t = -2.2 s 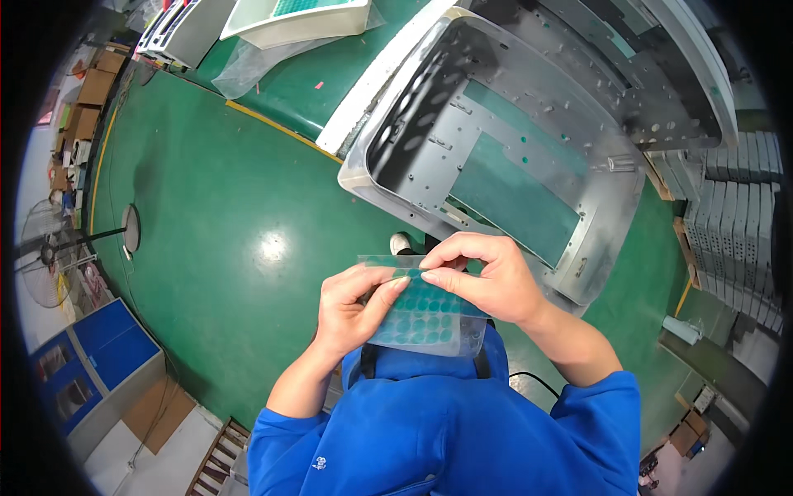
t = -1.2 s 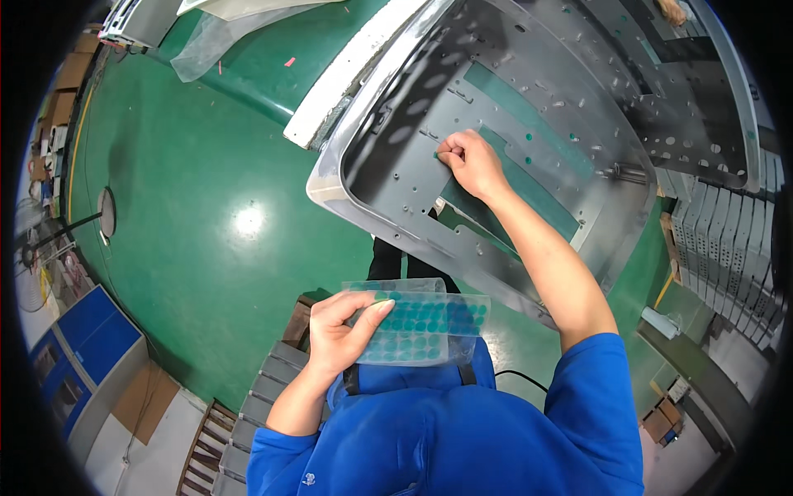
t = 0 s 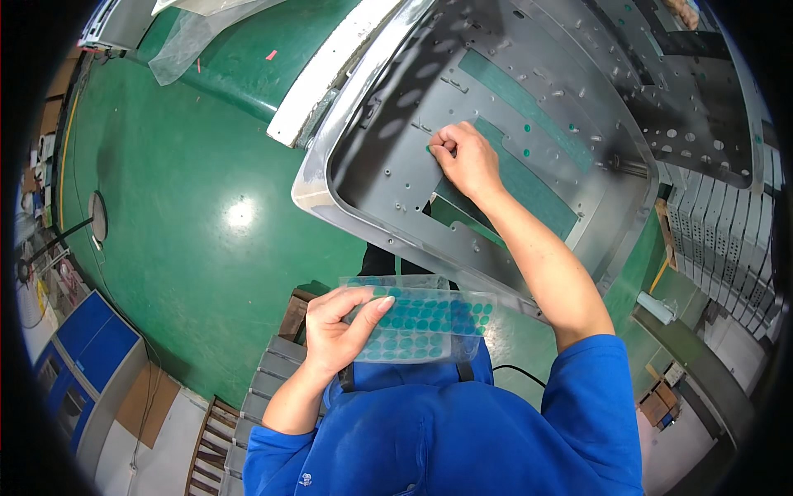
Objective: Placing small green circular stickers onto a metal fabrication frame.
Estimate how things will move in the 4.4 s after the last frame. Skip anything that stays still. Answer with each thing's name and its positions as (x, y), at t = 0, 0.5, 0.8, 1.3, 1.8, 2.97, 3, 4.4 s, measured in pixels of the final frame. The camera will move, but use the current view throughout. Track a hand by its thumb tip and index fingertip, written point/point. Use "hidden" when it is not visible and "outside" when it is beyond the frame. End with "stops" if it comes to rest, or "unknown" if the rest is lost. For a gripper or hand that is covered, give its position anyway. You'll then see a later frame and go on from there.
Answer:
clear sheets of green dot stickers: (415, 321) (418, 327) (448, 336) (464, 334) (430, 335) (440, 337) (440, 337) (615, 196)
small green round sticker: hidden hidden (433, 295) (451, 262) (461, 241) (457, 240) (457, 240) hidden
left hand: (388, 303)/(379, 298) (391, 309)/(386, 301) (432, 310)/(432, 301) (449, 305)/(440, 299) (401, 309)/(393, 307) (412, 309)/(407, 306) (412, 309)/(407, 306) (619, 134)/(629, 133)
right hand: (436, 150)/(439, 149) (441, 150)/(442, 147) (457, 304)/(452, 296) (492, 284)/(496, 282) (478, 240)/(478, 238) (475, 240)/(477, 238) (475, 240)/(477, 238) (644, 156)/(645, 145)

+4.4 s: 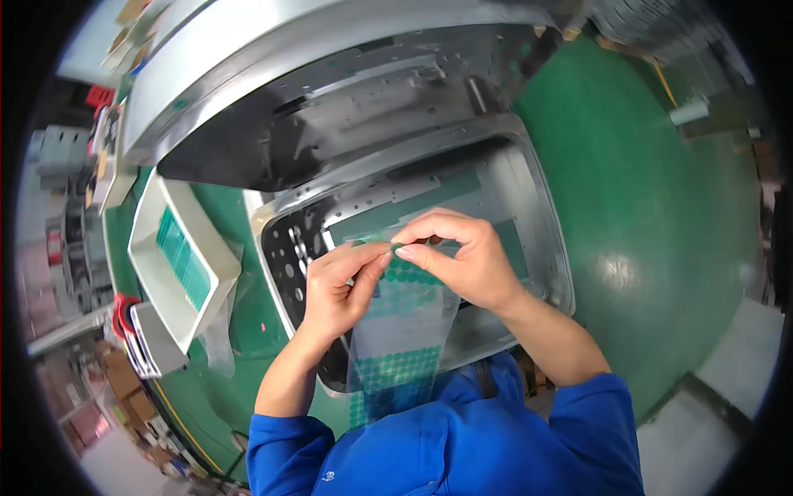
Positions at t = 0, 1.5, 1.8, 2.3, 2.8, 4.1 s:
clear sheets of green dot stickers: (400, 322) (381, 295) (381, 296) (382, 296) (381, 298) (364, 422)
small green round sticker: (396, 248) (526, 247) (527, 246) (527, 247) (526, 250) hidden
left hand: (383, 259)/(389, 246) (366, 234)/(368, 233) (366, 234)/(367, 232) (365, 234)/(367, 232) (367, 235)/(369, 233) (336, 425)/(332, 426)
right hand: (408, 251)/(402, 240) (521, 253)/(526, 252) (522, 253)/(525, 252) (522, 254)/(525, 253) (524, 255)/(526, 257) (389, 389)/(369, 369)

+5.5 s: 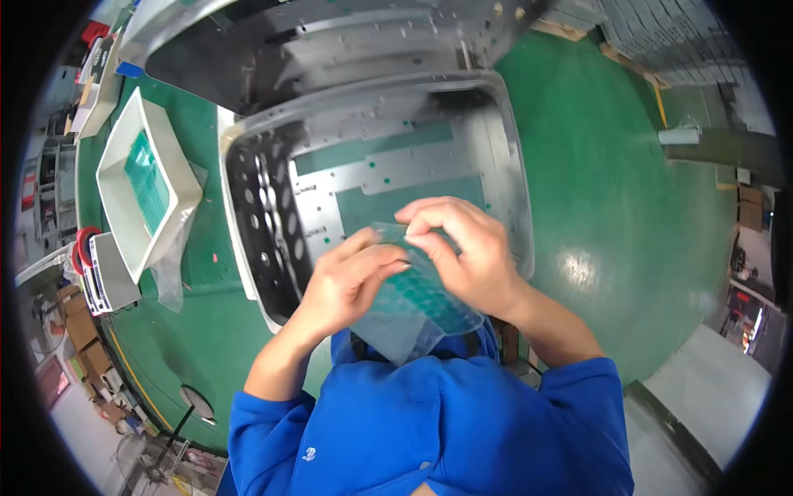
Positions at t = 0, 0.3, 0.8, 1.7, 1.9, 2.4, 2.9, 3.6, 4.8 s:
clear sheets of green dot stickers: (413, 298) (399, 367) (401, 377) (398, 373) (399, 375) (399, 381) (385, 401) (325, 394) (302, 372)
small green round sticker: (406, 237) (447, 266) (479, 288) stops
left hand: (400, 269)/(401, 257) (369, 350)/(367, 344) (378, 353)/(376, 350) (374, 345)/(373, 342) (374, 347)/(373, 344) (374, 356)/(374, 352) (372, 387)/(370, 384) (335, 378)/(332, 372) (292, 353)/(293, 347)
right hand: (421, 229)/(423, 228) (498, 295)/(500, 294) (484, 284)/(484, 281) (484, 282)/(486, 279) (483, 282)/(486, 280) (486, 285)/(490, 274) (378, 368)/(370, 354) (328, 359)/(326, 360) (346, 313)/(349, 311)

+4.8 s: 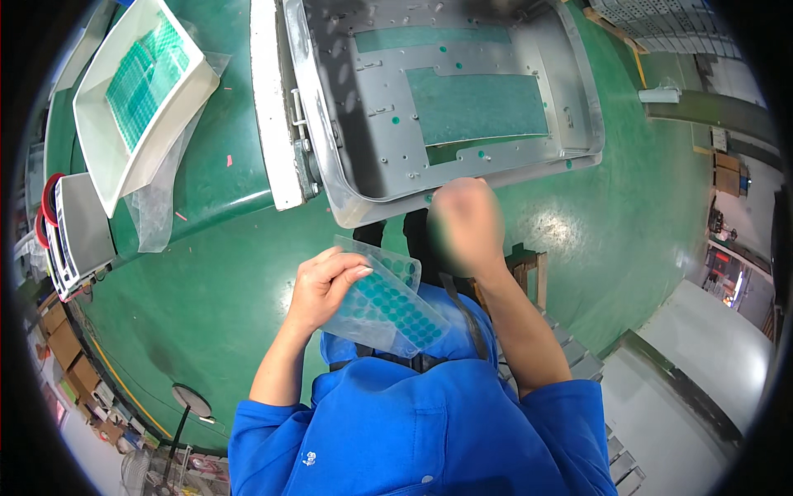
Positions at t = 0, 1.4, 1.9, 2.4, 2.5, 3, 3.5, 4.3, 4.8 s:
clear sheets of green dot stickers: (382, 299) (389, 304) (387, 305) (369, 305) (353, 295) (258, 230) (164, 100) (491, 22) (468, 37)
gray metal enclosure frame: (449, 93) (449, 93) (449, 93) (449, 93) (449, 93) (484, 87) (445, 20) (438, 84) (438, 84)
left hand: (365, 272)/(364, 264) (374, 273)/(372, 270) (373, 274)/(372, 268) (336, 270)/(336, 264) (310, 261)/(310, 255) (190, 118)/(201, 110) (188, 29)/(209, 19) (435, 6)/(425, 13) (443, 14)/(436, 20)
right hand: (438, 202)/(442, 199) (435, 201)/(439, 198) (436, 199)/(441, 194) (454, 221)/(451, 196) (470, 201)/(478, 175) outside (624, 34)/(596, 24) (534, 11)/outside (503, 26)/(492, 21)

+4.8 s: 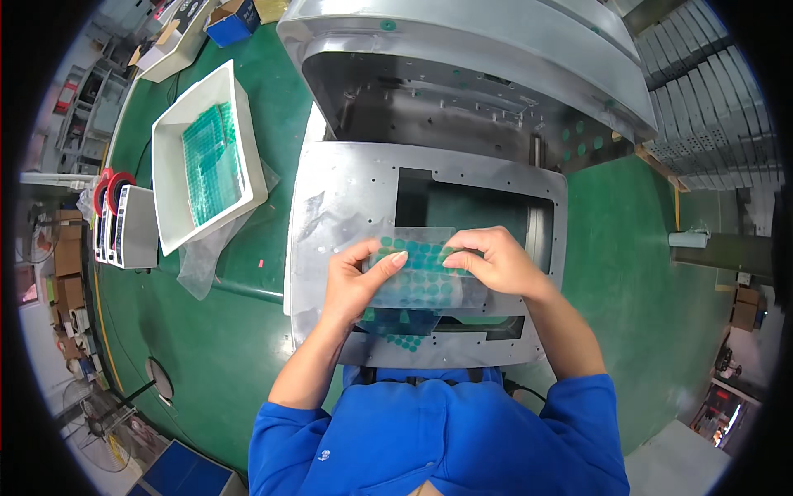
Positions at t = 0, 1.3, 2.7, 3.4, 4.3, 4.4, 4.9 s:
clear sheets of green dot stickers: (415, 278) (410, 269) (422, 343) (436, 332) (433, 335) (430, 336) (406, 348)
small green round sticker: (446, 253) (461, 176) stops
small green round sticker: hidden hidden (454, 307) (550, 238) stops
left hand: (402, 256)/(398, 256) (386, 241)/(380, 240) (399, 312)/(391, 314) (419, 287)/(410, 289) (409, 290)/(402, 288) (403, 293)/(396, 290) (373, 320)/(369, 315)
right hand: (448, 270)/(445, 259) (469, 178)/(468, 177) (461, 306)/(462, 304) (552, 238)/(552, 236) (552, 236)/(553, 233) (552, 237)/(557, 228) (479, 302)/(482, 287)

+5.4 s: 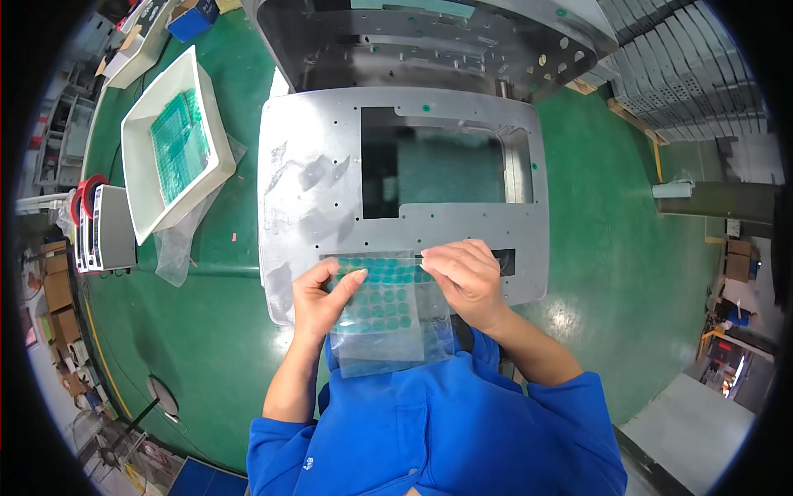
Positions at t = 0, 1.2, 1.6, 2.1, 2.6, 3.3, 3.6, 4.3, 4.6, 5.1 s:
clear sheets of green dot stickers: (387, 310) hidden (373, 306) (371, 313) (375, 314) (362, 311) (360, 311) (354, 308) (330, 304) (318, 284)
small green round sticker: (421, 260) (432, 216) (432, 215) (432, 215) (432, 215) (432, 215) (432, 215) hidden hidden hidden
small green round sticker: hidden hidden hidden hidden (406, 268) (423, 241) (421, 241) (422, 240) hidden hidden
small green round sticker: hidden hidden hidden hidden hidden hidden hidden hidden (362, 244) (347, 181)
right hand: (432, 264)/(433, 263) (441, 213)/(444, 214) (444, 211)/(446, 205) (414, 268)/(413, 260) (414, 272)/(417, 264) (436, 242)/(435, 240) (432, 238)/(432, 238) (422, 232)/(424, 219) (371, 243)/(366, 238) (353, 178)/(352, 175)

